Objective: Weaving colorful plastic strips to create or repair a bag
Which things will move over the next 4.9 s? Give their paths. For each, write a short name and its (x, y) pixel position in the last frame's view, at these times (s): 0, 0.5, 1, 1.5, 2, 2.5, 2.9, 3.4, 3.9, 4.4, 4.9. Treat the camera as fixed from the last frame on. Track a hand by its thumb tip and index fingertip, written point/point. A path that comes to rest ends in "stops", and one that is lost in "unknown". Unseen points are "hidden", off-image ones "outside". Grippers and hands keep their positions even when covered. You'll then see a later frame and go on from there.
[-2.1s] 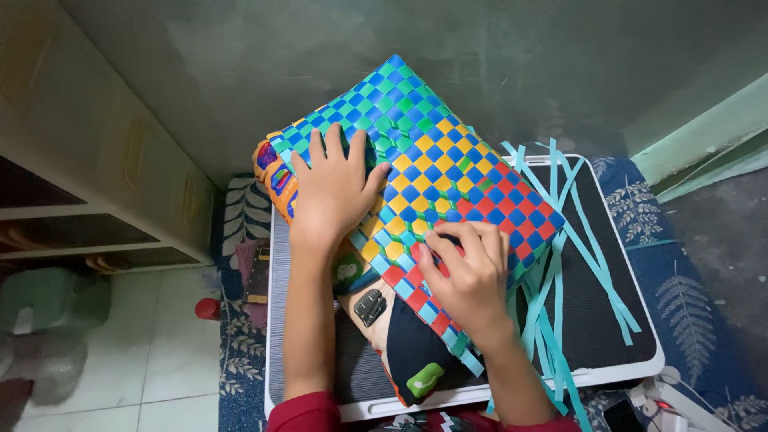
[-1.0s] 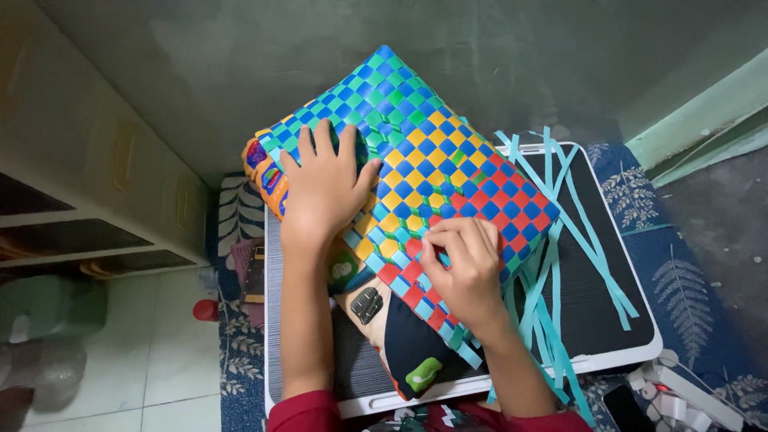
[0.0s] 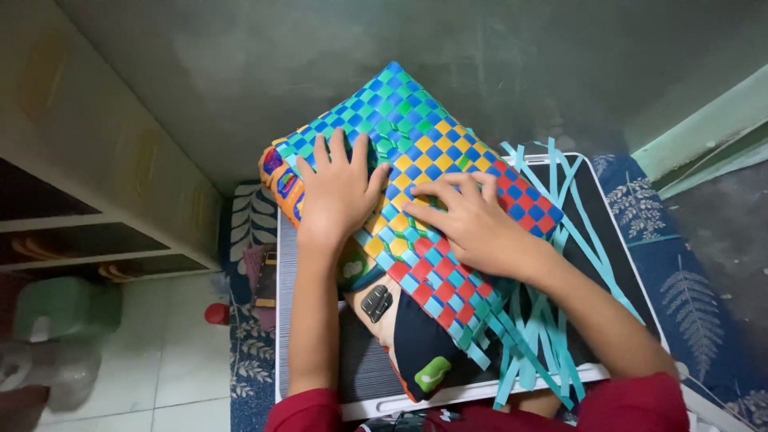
light blue plastic weaving strip: (494, 322) (496, 324) (494, 329) (486, 329) (485, 320) (482, 315) (483, 321) stops
left hand: (386, 161)/(363, 139) (379, 167)/(349, 141) (359, 165)/(319, 145) (357, 166)/(325, 145) (355, 168)/(322, 147) (358, 168)/(321, 149) (358, 167)/(322, 148) (356, 166)/(320, 146) (378, 178)/(364, 155) (384, 179)/(398, 150) (392, 179)/(398, 158)
right hand: (456, 217)/(412, 210) (418, 238)/(417, 228) (406, 230)/(423, 219) (381, 194)/(387, 191) (398, 221)/(402, 200) (415, 226)/(402, 219) (408, 224)/(403, 218) (416, 222)/(405, 219) (413, 222)/(405, 219) (411, 216)/(398, 209) (408, 224)/(410, 228)

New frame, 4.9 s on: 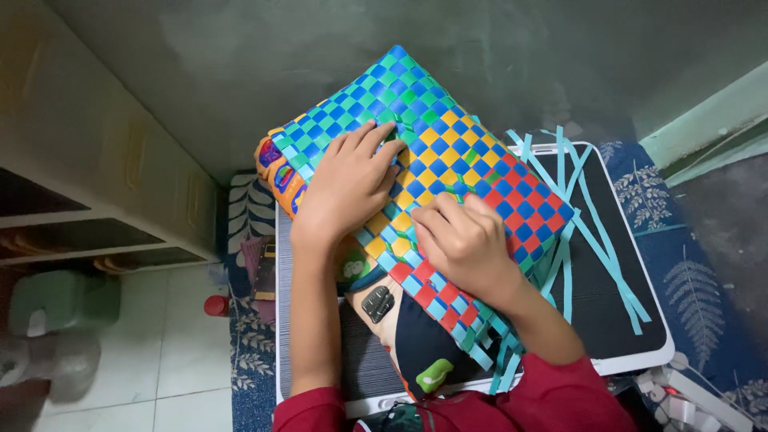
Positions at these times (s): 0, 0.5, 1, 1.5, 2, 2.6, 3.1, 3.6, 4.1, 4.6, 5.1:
multicolored checkered woven bag: (419, 193) (422, 195) (426, 201) (425, 200) (429, 200) (429, 199) (428, 199) (434, 200) (434, 199) (425, 199) (415, 198)
light blue plastic weaving strip: (490, 317) (493, 316) (500, 323) (498, 322) (502, 323) (501, 322) (501, 322) (503, 322) (502, 320) (502, 309) (484, 296)
left hand: (395, 167)/(402, 144) (397, 165)/(396, 150) (402, 171)/(400, 154) (403, 172)/(399, 159) (395, 200)/(391, 195) (424, 192)/(389, 190) (410, 192)/(398, 196) (392, 173)/(381, 183) (389, 176)/(384, 185) (385, 197)/(389, 193) (353, 166)/(367, 165)
right hand: (413, 214)/(415, 218) (412, 210)/(409, 196) (419, 215)/(422, 216) (425, 216)/(428, 210) (425, 216)/(429, 221) (419, 216)/(425, 215) (422, 220)/(430, 219) (424, 222)/(428, 213) (423, 225)/(426, 214) (408, 198)/(413, 174) (390, 199)/(405, 192)

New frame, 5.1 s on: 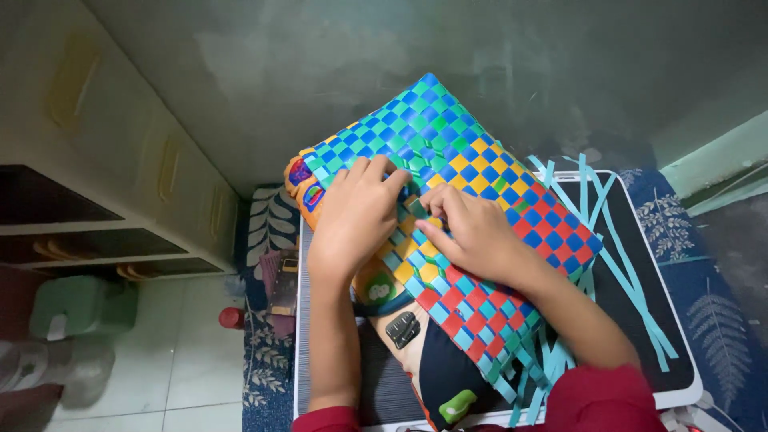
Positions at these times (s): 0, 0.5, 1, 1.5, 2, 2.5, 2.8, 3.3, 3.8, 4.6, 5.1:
light blue plastic weaving strip: (516, 324) (516, 332) (520, 338) (525, 339) (523, 340) (524, 344) (524, 344) (523, 342) (527, 354) (527, 354) (561, 367)
left hand: (388, 188)/(401, 187) (385, 182)/(401, 176) (386, 175)/(401, 176) (390, 178)/(403, 178) (386, 179)/(400, 180) (388, 181)/(400, 179) (388, 181)/(399, 181) (401, 192)/(398, 187) (389, 179)/(378, 149) (500, 284)/(509, 248) (526, 320)/(542, 262)
right hand: (423, 222)/(438, 215) (414, 225)/(414, 199) (421, 218)/(422, 207) (434, 219)/(432, 218) (430, 212)/(430, 220) (426, 215)/(418, 204) (429, 217)/(429, 216) (426, 216)/(432, 221) (431, 215)/(428, 181) (555, 308)/(553, 295) (527, 344)/(532, 360)

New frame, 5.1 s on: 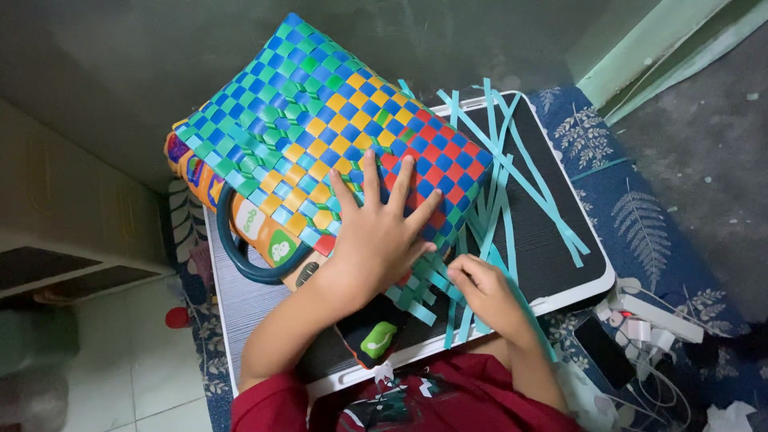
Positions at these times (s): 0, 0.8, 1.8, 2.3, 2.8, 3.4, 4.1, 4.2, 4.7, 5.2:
light blue plastic weaving strip: (482, 286) (496, 284) (501, 275) (499, 278) (499, 281) (499, 283) (502, 282) (501, 282) (501, 284) (506, 290)
left hand: (437, 249)/(440, 190) (433, 258)/(443, 198) (431, 284)/(447, 205) (433, 283)/(448, 204) (437, 283)/(452, 209) (435, 283)/(450, 209) (438, 283)/(452, 210) (440, 274)/(448, 217) (436, 258)/(428, 247) (439, 264)/(434, 242)
right hand: (450, 272)/(457, 285) (444, 270)/(444, 283) (438, 261)/(440, 274) (439, 269)/(447, 287) (437, 268)/(444, 282) (439, 274)/(443, 289) (437, 268)/(438, 286) (437, 269)/(431, 279) (434, 265)/(442, 278) (434, 262)/(439, 263)

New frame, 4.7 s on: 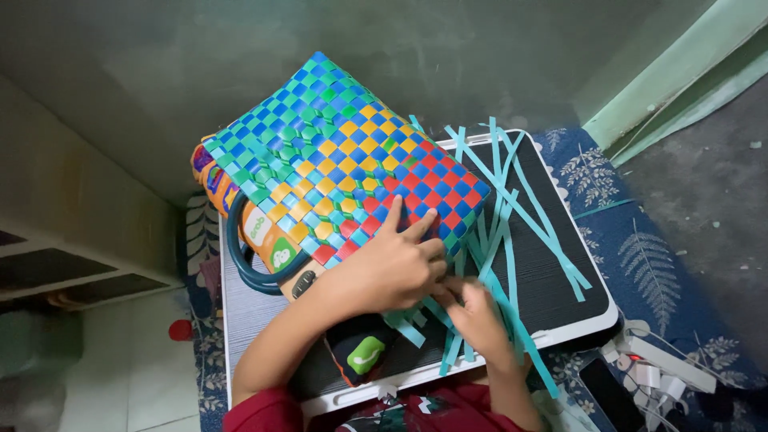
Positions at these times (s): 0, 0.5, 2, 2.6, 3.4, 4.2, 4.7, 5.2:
multicolored checkered woven bag: (347, 188) (347, 190) (343, 178) (341, 175) (343, 176) (352, 181) (353, 196) (362, 197)
light blue plastic weaving strip: (494, 307) (492, 311) (456, 267) (456, 264) (446, 263) (446, 263) (220, 177) (227, 176)
left hand: (433, 279)/(426, 269) (437, 286)/(432, 264) (281, 139)/(270, 119) (277, 137)/(268, 120) (270, 132)/(271, 124) (258, 133)/(261, 141) (247, 138)/(241, 153) (267, 128)/(253, 137)
right hand: (433, 289)/(441, 303) (432, 284)/(436, 285) (415, 261)/(422, 281) (433, 258)/(433, 267) (428, 272)/(471, 234) (364, 189)/(337, 184) (315, 171)/(297, 190) (302, 181)/(287, 184)

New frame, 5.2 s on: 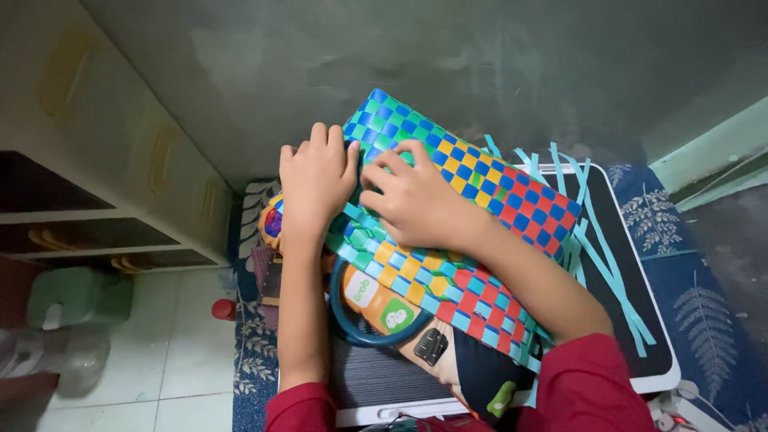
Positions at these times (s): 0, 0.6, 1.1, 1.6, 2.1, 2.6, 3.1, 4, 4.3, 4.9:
light blue plastic weaving strip: (354, 212) (358, 212) (363, 209) (364, 211) (364, 214) (362, 214) (357, 213) (363, 209) (381, 193) (386, 195)
right hand: (385, 202)/(371, 203) (397, 203)/(386, 205) (386, 205)/(376, 207) (382, 210)/(381, 212) (374, 216)/(376, 209) (378, 218)/(380, 210) (382, 218)/(376, 210) (351, 198)/(358, 191) (370, 212)/(370, 180) (385, 214)/(376, 206)

